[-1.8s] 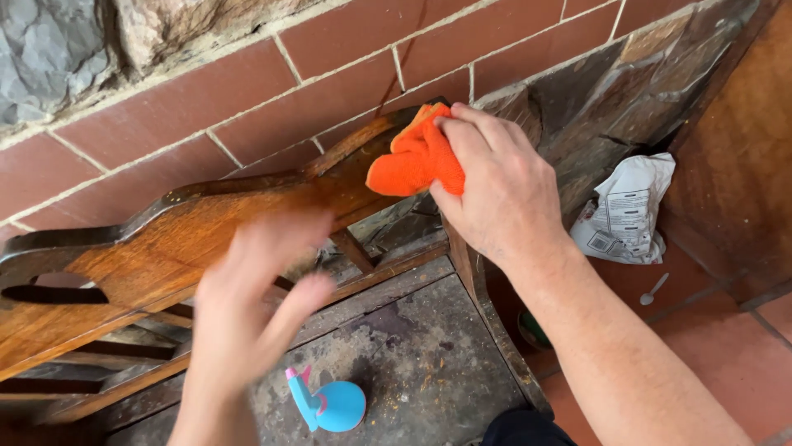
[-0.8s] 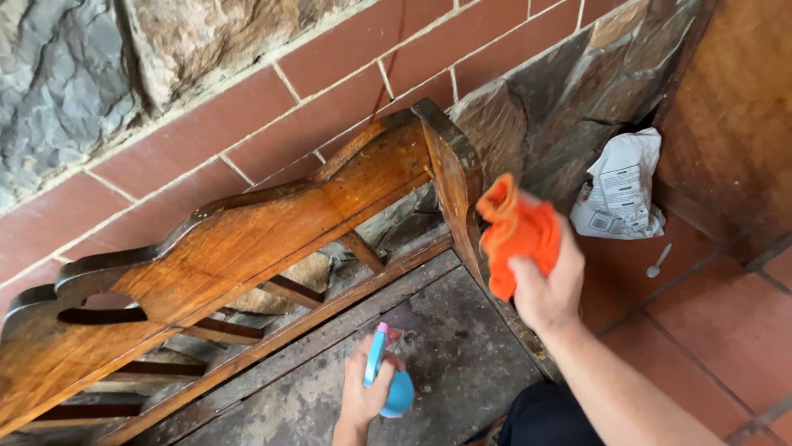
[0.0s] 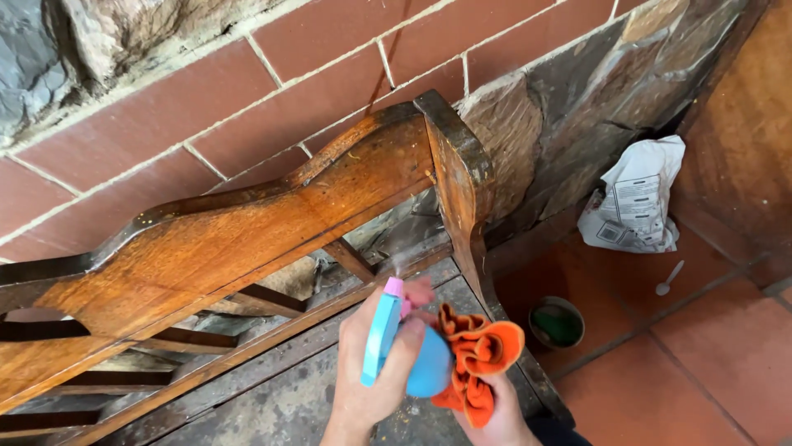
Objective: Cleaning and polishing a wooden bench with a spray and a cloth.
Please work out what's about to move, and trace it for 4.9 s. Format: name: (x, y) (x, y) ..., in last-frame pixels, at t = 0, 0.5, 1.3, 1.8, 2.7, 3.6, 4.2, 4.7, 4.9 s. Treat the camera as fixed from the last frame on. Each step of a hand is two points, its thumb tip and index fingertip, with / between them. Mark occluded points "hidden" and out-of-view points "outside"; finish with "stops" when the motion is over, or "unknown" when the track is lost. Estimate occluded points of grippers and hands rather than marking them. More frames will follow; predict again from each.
orange cleaning cloth: (478, 363) (475, 362) (452, 366) (448, 384) (421, 399) (369, 207) (358, 214) (421, 257) (432, 261)
blue spray bottle with pink nozzle: (412, 353) (430, 364) (417, 386) (403, 401) (306, 422) outside stops
left hand: (413, 329)/(421, 297) (444, 324)/(442, 309) (432, 319)/(426, 312) (414, 384)/(414, 346) (292, 403)/(281, 381) (320, 422)/(246, 435) (396, 217)/(358, 197) (421, 257)/(402, 229) (419, 268)/(404, 228)
right hand: (481, 360)/(452, 331) (480, 358)/(455, 334) (458, 358)/(433, 339) (455, 385)/(439, 355) (421, 415)/(423, 361) (394, 236)/(381, 178) (308, 259)/(252, 91) (340, 168)/(328, 125) (339, 170)/(331, 128)

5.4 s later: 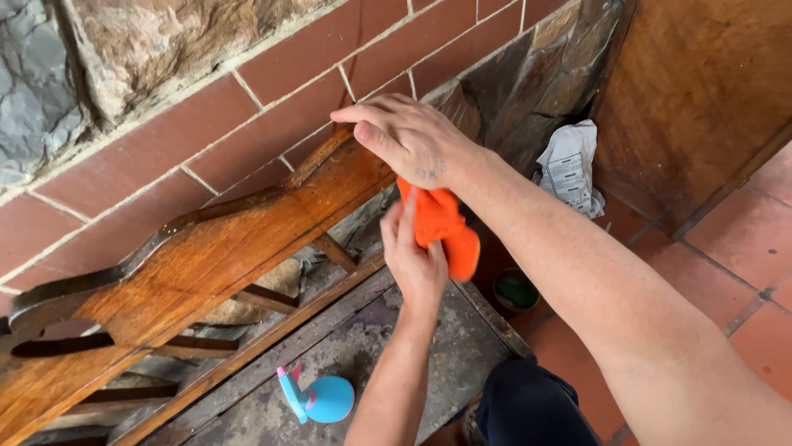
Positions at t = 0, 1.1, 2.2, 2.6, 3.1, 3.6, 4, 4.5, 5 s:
orange cleaning cloth: (442, 227) (413, 234) (434, 149) (398, 137) (391, 129) (421, 153) (405, 175) (422, 215) (411, 148)
left hand: (425, 227)/(413, 193) (392, 222)/(392, 200) (423, 231)/(435, 203) (295, 156)/(253, 174) (322, 161)/(278, 207) (322, 167)/(275, 212) (326, 164)/(274, 207) (321, 166)/(272, 208) (319, 163)/(270, 201)
right hand: (367, 133)/(341, 116) (388, 121)/(347, 116) (456, 131)/(459, 113) (389, 178)/(379, 131) (383, 148)/(381, 120) (410, 172)/(426, 130) (374, 135)/(353, 83) (416, 212)/(441, 168) (419, 139)/(419, 108)

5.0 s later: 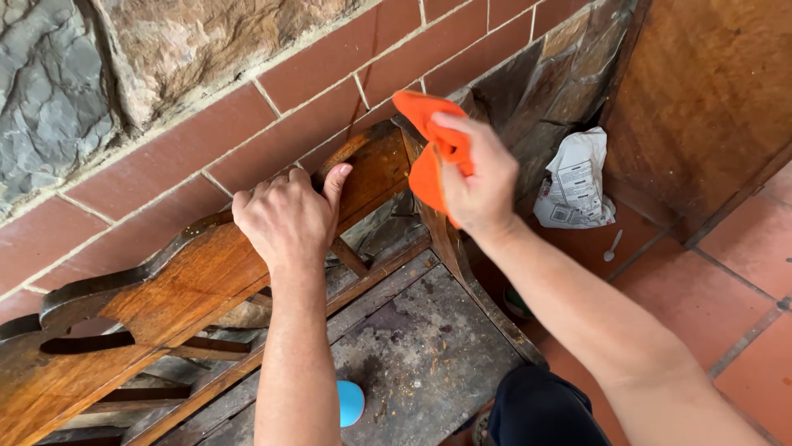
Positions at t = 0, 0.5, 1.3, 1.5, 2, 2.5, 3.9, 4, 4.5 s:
orange cleaning cloth: (436, 151) (385, 212) (437, 219) (424, 208) (433, 229) (441, 250) (432, 237) (426, 231) (427, 233)
left hand: (345, 166)/(297, 202) (463, 267)/(350, 209) (435, 214)/(429, 185) (418, 211)/(410, 176) (425, 231)/(416, 194) (431, 248)/(430, 216) (424, 236)/(421, 206) (418, 230)/(409, 200) (415, 227)/(407, 199)
right hand: (443, 143)/(444, 114) (394, 176)/(372, 163) (371, 109)/(359, 128) (376, 116)/(362, 133) (374, 123)/(366, 132) (368, 126)/(373, 144) (363, 132)/(368, 136) stops

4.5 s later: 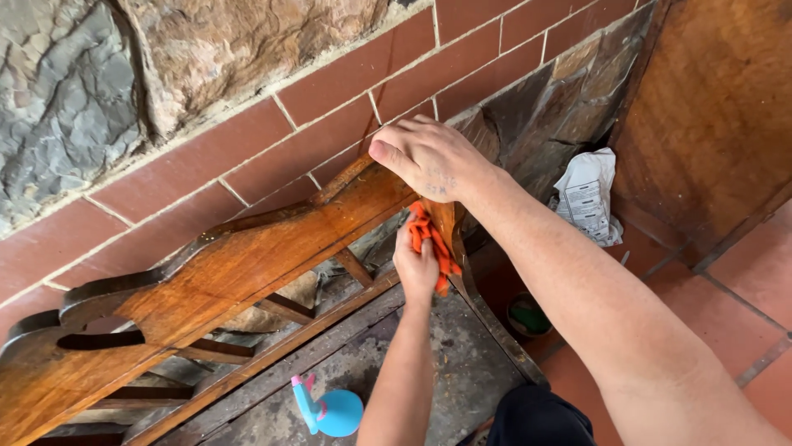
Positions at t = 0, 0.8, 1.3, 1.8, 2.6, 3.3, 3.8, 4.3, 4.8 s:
orange cleaning cloth: (433, 244) (435, 247) (433, 251) (442, 260) (481, 208) (431, 159) (423, 165) (430, 173) (445, 176)
left hand: (421, 238)/(416, 209) (424, 246)/(421, 212) (425, 242)/(423, 222) (428, 249)/(420, 220) (432, 233)/(431, 218) (407, 147)/(411, 106) (353, 133)/(340, 180) (362, 137)/(347, 187) (368, 143)/(348, 177)
right hand: (376, 147)/(380, 147) (377, 148)/(380, 149) (378, 145)/(380, 148) (398, 131)/(372, 128) (496, 184)/(513, 168) (426, 186)/(423, 121) (425, 179)/(430, 135) (425, 165)/(428, 121) (436, 200)/(455, 170)

